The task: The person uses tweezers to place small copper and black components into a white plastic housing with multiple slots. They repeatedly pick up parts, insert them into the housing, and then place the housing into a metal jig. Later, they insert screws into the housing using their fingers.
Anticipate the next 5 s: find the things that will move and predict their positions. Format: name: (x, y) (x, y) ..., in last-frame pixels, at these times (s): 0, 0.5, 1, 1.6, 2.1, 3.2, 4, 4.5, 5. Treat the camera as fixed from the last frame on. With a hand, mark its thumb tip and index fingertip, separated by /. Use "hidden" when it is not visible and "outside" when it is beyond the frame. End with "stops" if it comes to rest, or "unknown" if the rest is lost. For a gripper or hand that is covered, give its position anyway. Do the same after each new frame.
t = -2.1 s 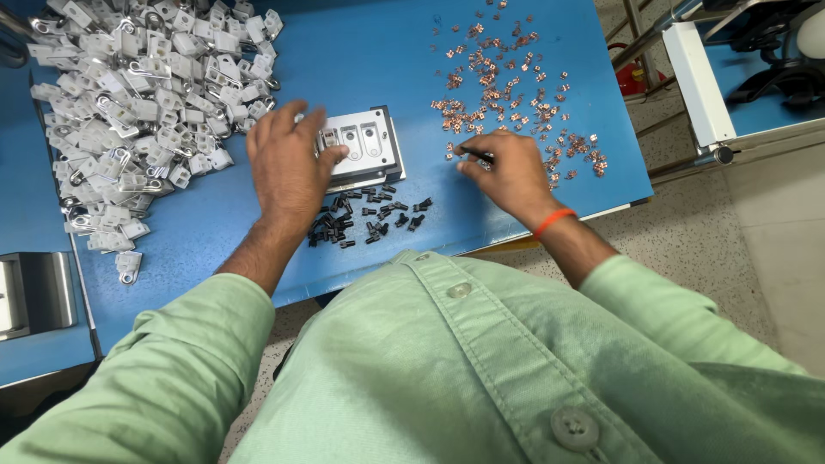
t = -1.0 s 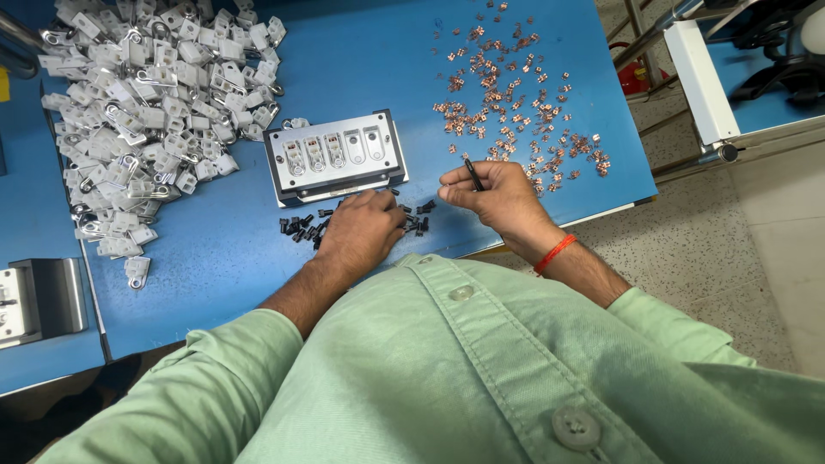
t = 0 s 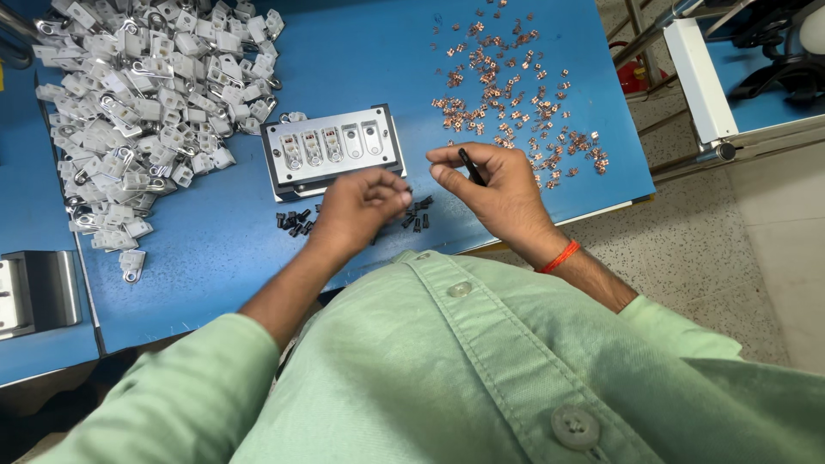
black tweezers: (472, 168) (454, 176) (459, 173) (485, 164) (489, 83) (512, 47) (526, 46) (526, 126) (478, 146)
white plastic housing: (294, 117) (294, 117) (294, 117) (302, 104) (396, 103) (416, 122) (413, 115) (358, 131) (359, 132)
small black plastic plunger: (407, 191) (410, 174) (412, 184) (433, 169) (412, 94) (417, 116) hidden hidden hidden
small copper contact: (431, 162) (412, 171) hidden hidden hidden hidden hidden hidden hidden
left hand: (410, 200)/(406, 192) (401, 178)/(407, 176) (392, 183)/(384, 160) (287, 107)/(305, 96) (423, 123)/(409, 91) (440, 146)/(425, 107) (432, 138)/(421, 109) (377, 144)/(354, 118) (374, 145)/(354, 122)
right hand: (434, 174)/(430, 161) (421, 181)/(413, 165) (417, 197)/(412, 183) (434, 188)/(438, 173) (421, 108)/(423, 86) (534, 20)/(542, 16) (523, 31)/(529, 37) (507, 130)/(500, 124) (469, 158)/(473, 149)

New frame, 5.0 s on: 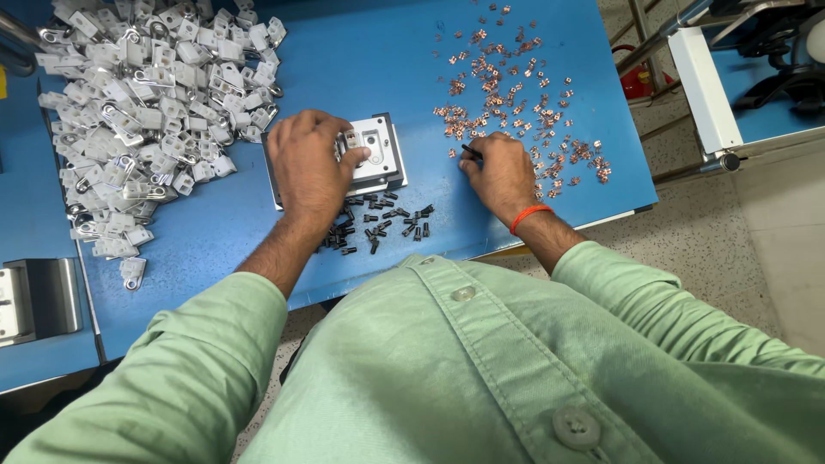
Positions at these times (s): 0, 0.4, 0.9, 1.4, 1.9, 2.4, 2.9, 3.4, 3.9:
black tweezers: (473, 153) (500, 161) (505, 176) (492, 175) (486, 176) (483, 173) (490, 167) (514, 149) (481, 120)
white plastic housing: hidden hidden hidden hidden hidden hidden hidden (236, 113) (373, 121)
small black plastic plunger: hidden hidden hidden (442, 172) (428, 177) (417, 172) (423, 157) (447, 134) (389, 106)
small copper contact: hidden hidden (473, 175) (445, 168) (431, 173) hidden hidden hidden hidden
left hand: (366, 153)/(347, 130) (407, 179)/(403, 138) (418, 213)/(420, 201) (436, 176)/(443, 175) (418, 181)/(410, 154) (409, 173)/(400, 153) (359, 124)/(348, 106) (233, 121)/(226, 103) (364, 119)/(377, 101)
right hand: (463, 165)/(467, 156) (476, 167)/(485, 163) (472, 181)/(482, 164) (449, 175)/(457, 147) (436, 189)/(439, 163) (428, 178)/(437, 152) (433, 168)/(443, 142) (454, 146)/(465, 127) (393, 115)/(401, 89)

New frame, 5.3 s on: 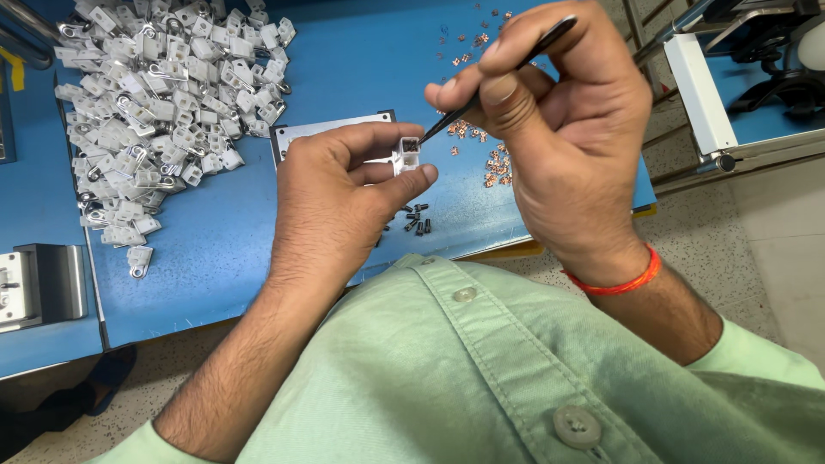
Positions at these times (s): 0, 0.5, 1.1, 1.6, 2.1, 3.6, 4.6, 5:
black tweezers: (500, 77) (567, 62) (599, 91) (506, 115) (436, 148) (383, 139) (402, 130) (477, 111)
five-slot metal jig plate: (338, 144) (338, 144) (337, 148) (145, 163) hidden hidden hidden hidden
five-slot metal jig plate: hidden hidden hidden hidden hidden hidden (11, 142) (334, 102)
white plastic housing: (407, 153) (380, 122) (369, 143) hidden hidden hidden hidden hidden
left hand: (428, 176)/(418, 139) (395, 135)/(377, 115) (345, 168)/(341, 173) (154, 187)/(159, 173) outside (136, 223)/(123, 216) (44, 156)/(43, 121) (347, 115)/(348, 59)
right hand: (484, 73)/(500, 79) (584, 37)/(591, 43) (607, 72)/(608, 71) (511, 94)/(514, 87) (436, 130)/(439, 130) (377, 150)/(358, 132) (394, 141)/(379, 119) (471, 123)/(454, 107)

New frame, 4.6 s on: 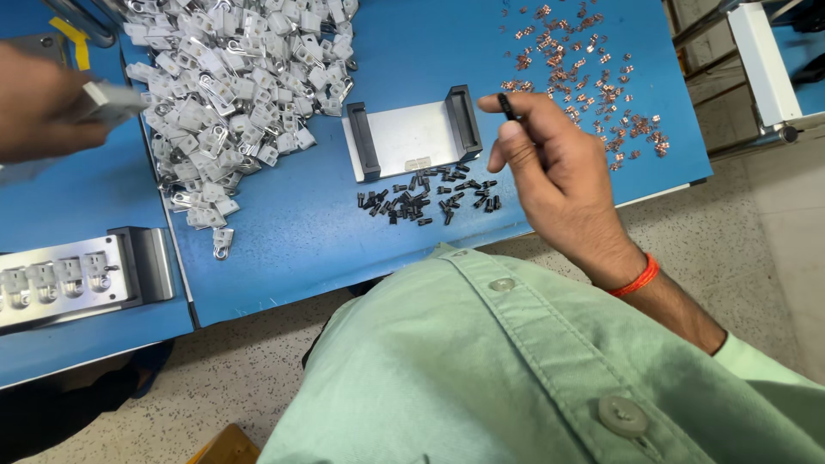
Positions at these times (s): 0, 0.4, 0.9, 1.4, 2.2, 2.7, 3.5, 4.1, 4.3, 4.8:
black tweezers: (511, 112) (584, 92) (676, 79) (534, 126) (558, 128) (557, 129) (605, 131) (585, 133) (565, 134) (594, 103)
five-slot metal jig plate: (77, 122) (406, 83) (432, 125) (427, 127) (433, 122) stops
small black plastic plunger: hidden hidden hidden hidden hidden hidden (553, 143) (541, 148) (517, 150) (545, 120)
small copper contact: hidden hidden hidden hidden (532, 145) (543, 143) (566, 140) hidden hidden hidden
left hand: (110, 138)/(106, 102) (416, 97)/(421, 38) (442, 140)/(471, 91) (452, 169)/(469, 97) (501, 217)/(498, 203) (513, 208)/(532, 204) (542, 143)/(544, 138) (537, 145)/(535, 111) (477, 144)/(471, 120) (328, 131)/(326, 108)
right hand: (503, 123)/(482, 101) (579, 105)/(556, 88) (673, 97)/(647, 83) (533, 148)/(531, 126) (540, 149)/(544, 132) (540, 147)/(542, 134) (566, 151)/(564, 129) (551, 153)/(547, 136) (536, 161)/(535, 142) (548, 133)/(555, 120)

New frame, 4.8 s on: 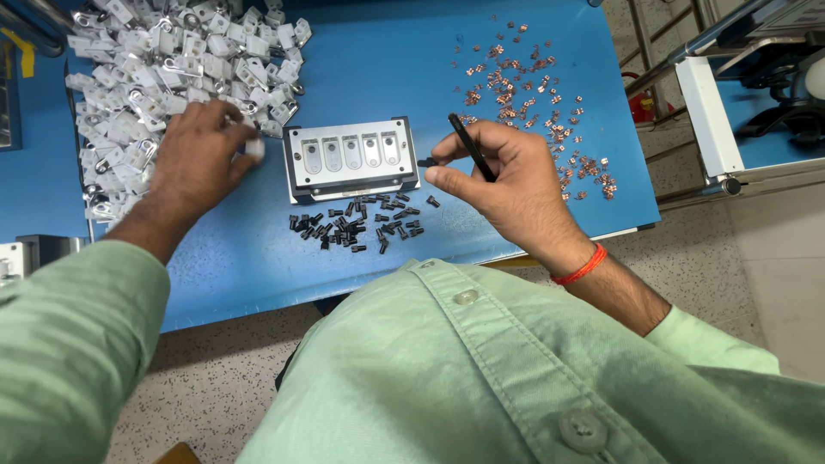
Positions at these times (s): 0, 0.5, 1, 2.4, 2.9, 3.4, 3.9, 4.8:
black tweezers: (472, 147) (452, 135) (456, 123) (535, 86) (463, 190) (455, 176) (469, 149) (473, 147)
white plastic housing: (253, 148) (395, 164) (398, 162) (308, 153) (312, 160) stops
small black plastic plunger: (427, 162) (403, 147) (412, 154) hidden hidden hidden hidden hidden
small black plastic plunger: (433, 202) (433, 202) (433, 202) (433, 202) (433, 202) (411, 194) (385, 198) (411, 174)
left hand: (253, 162)/(249, 139) (406, 172)/(402, 140) (413, 181)/(411, 138) (319, 163)/(301, 141) (326, 167)/(288, 123) (403, 185)/(419, 190) (374, 200)/(389, 192) (397, 179)/(409, 159)
right hand: (428, 175)/(439, 161) (408, 158)/(415, 135) (414, 166)/(430, 133) (510, 85)/(529, 77) (446, 204)/(448, 182) (430, 192)/(433, 165) (462, 159)/(469, 154) (417, 164)/(410, 148)

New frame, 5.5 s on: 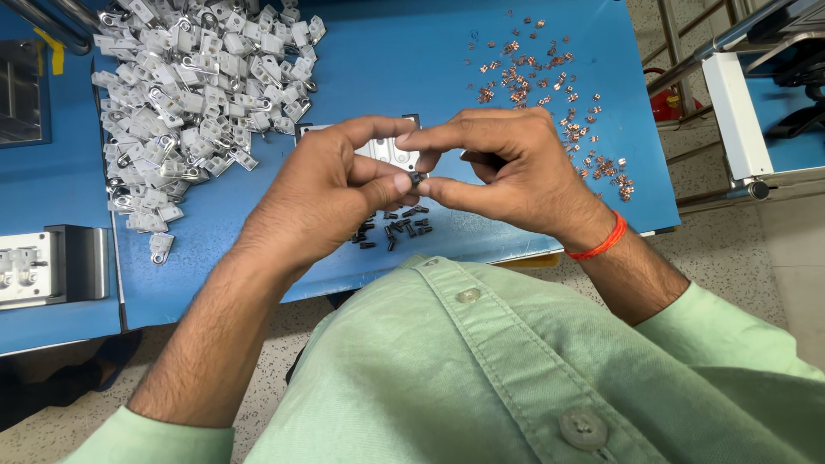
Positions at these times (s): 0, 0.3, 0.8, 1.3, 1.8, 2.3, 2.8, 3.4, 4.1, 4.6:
black tweezers: (480, 157) (486, 154) (486, 140) (442, 131) (444, 131) (440, 125) (470, 67) (501, 61) (521, 143) (512, 133)
white plastic housing: hidden (239, 157) (239, 155) (375, 151) (372, 152) (404, 170) (384, 152) (353, 141) (339, 148) (339, 148)
small black plastic plunger: (416, 178) (423, 162) (433, 151) (395, 139) (392, 140) (413, 165) hidden hidden hidden hidden
left hand: (405, 179)/(407, 127) (405, 168)/(404, 127) (241, 166)/(236, 146) (403, 158)/(387, 128) (388, 164)/(381, 133) (404, 180)/(416, 143) (403, 169)/(388, 139) (374, 145)/(357, 121) (350, 158)/(327, 121) (414, 232)/(411, 204)
right hand: (423, 188)/(410, 150) (424, 173)/(418, 141) (437, 162)/(445, 136) (400, 144)/(417, 99) (404, 145)/(422, 95) (413, 189)/(434, 113) (457, 64)/(475, 59) (488, 63)/(509, 49) (506, 154)/(511, 145) (497, 150)/(505, 133)

